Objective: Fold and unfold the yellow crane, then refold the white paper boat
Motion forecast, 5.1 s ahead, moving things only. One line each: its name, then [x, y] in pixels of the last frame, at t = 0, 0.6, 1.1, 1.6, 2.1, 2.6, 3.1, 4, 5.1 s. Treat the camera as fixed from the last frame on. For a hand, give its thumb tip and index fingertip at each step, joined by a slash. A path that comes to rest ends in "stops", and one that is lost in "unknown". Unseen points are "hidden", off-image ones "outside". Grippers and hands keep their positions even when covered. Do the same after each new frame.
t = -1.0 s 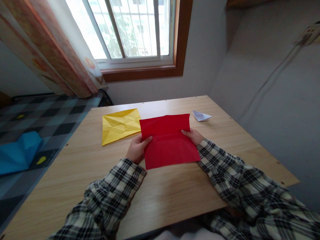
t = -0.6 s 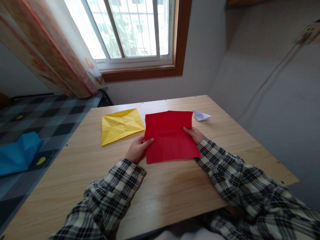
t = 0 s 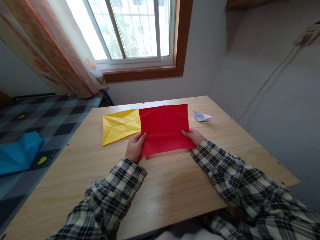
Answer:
red creased paper sheet: [166, 129] [165, 130] [173, 148] [171, 155] [173, 158] [173, 160] [173, 164] [169, 151] [163, 134]
left hand: [149, 133]/[150, 134] [148, 133]/[150, 134] [153, 138]/[156, 136] [153, 137]/[153, 135] [153, 137]/[155, 136] [152, 140]/[155, 136] [150, 141]/[150, 142] [153, 138]/[155, 136] [137, 131]/[138, 135]
right hand: [179, 131]/[178, 130] [182, 129]/[181, 132] [183, 132]/[181, 130] [181, 133]/[178, 132] [184, 133]/[180, 131] [185, 133]/[181, 131] [184, 133]/[185, 136] [181, 136]/[178, 133] [182, 128]/[183, 128]

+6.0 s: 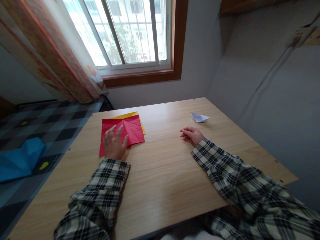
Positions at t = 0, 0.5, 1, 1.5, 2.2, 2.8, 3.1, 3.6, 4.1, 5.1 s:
white origami paper boat: [199, 118] [198, 118] [194, 116] [163, 144] [164, 145] [167, 148] [167, 148] [169, 146] [172, 143] [170, 134]
left hand: [126, 135]/[121, 127] [136, 137]/[135, 131] [159, 144]/[161, 137] [161, 145]/[159, 143] [157, 143]/[159, 143] [162, 147]/[164, 146] [162, 146]/[162, 145] [161, 145]/[162, 144] [166, 151]/[166, 150] [151, 140]/[152, 140]
right hand: [180, 130]/[181, 131] [197, 123]/[194, 117] [199, 122]/[199, 122] [170, 143]/[169, 147] [169, 146]/[172, 147] [167, 147]/[167, 148] [166, 147]/[170, 148] [173, 138]/[175, 141] [179, 131]/[180, 134] [185, 126]/[186, 124]

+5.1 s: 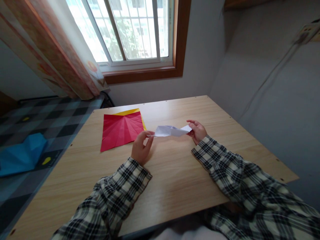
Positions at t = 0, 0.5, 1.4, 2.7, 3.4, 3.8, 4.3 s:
white origami paper boat: [171, 131] [173, 143] [161, 143] [164, 145] [167, 140] [167, 142] [167, 142]
left hand: [153, 137]/[154, 136] [172, 155]/[170, 137] [166, 144]/[167, 145] [165, 144]/[168, 142] stops
right hand: [187, 123]/[187, 122] [178, 131]/[177, 130] [173, 140]/[168, 137] [176, 140]/[178, 143] [176, 141]/[179, 145] [176, 144]/[177, 147] [176, 143]/[176, 146]

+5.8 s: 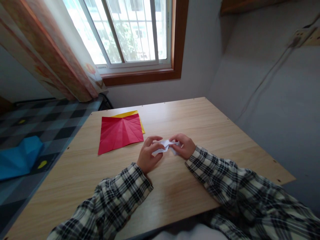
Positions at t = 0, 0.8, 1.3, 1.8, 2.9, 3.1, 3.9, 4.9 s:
white origami paper boat: [165, 145] [165, 143] [164, 140] [164, 143] [161, 139] [161, 138] [165, 140] [166, 136]
left hand: [160, 151]/[165, 150] [159, 147]/[161, 149] [153, 142]/[155, 134] [167, 150]/[162, 136] [156, 140]/[156, 138] [155, 139]/[155, 138] [151, 135]/[153, 138] [154, 138]/[155, 134]
right hand: [170, 144]/[169, 141] [171, 146]/[174, 142] [171, 145]/[171, 144] [173, 145]/[170, 148] [171, 147]/[168, 149] [171, 147]/[170, 148] [177, 140]/[176, 144] [179, 130]/[179, 136]

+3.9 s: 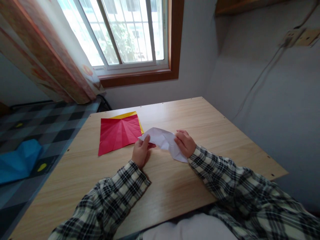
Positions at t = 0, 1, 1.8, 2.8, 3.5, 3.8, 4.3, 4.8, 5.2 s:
white origami paper boat: [163, 140] [165, 135] [163, 142] [165, 144] [167, 135] [167, 135] [165, 132] [162, 125] [162, 126]
left hand: [150, 135]/[152, 138] [153, 137]/[154, 134] [151, 143]/[154, 131] [151, 147]/[155, 134] [150, 139]/[147, 131] [149, 137]/[148, 139] [143, 135]/[144, 137] [142, 133]/[142, 136] [141, 133]/[141, 134]
right hand: [175, 139]/[174, 143] [177, 130]/[177, 135] [175, 133]/[176, 136] [179, 131]/[175, 128] [185, 126]/[188, 126] [185, 125]/[189, 125] [188, 121]/[186, 122] [174, 137]/[174, 134] [178, 132]/[177, 131]

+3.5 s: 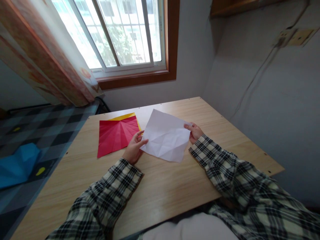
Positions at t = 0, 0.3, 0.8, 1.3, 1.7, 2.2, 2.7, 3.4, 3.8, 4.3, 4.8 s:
white origami paper boat: [166, 135] [166, 135] [164, 133] [160, 125] [160, 127] [158, 142] [156, 137] [128, 136] [111, 136] stops
left hand: [149, 140]/[146, 132] [148, 138]/[146, 139] [142, 136]/[143, 138] [140, 134]/[141, 136] [140, 134]/[140, 135] [141, 135]/[143, 136] [136, 133]/[138, 135] unknown
right hand: [183, 126]/[186, 125] [183, 125]/[188, 124] [186, 121]/[184, 122] [173, 137]/[172, 134] [176, 133]/[176, 131] [178, 138]/[174, 137] [176, 143]/[174, 138] [176, 140]/[174, 139] [176, 139]/[174, 139] [176, 139]/[175, 138] [178, 135]/[176, 132]

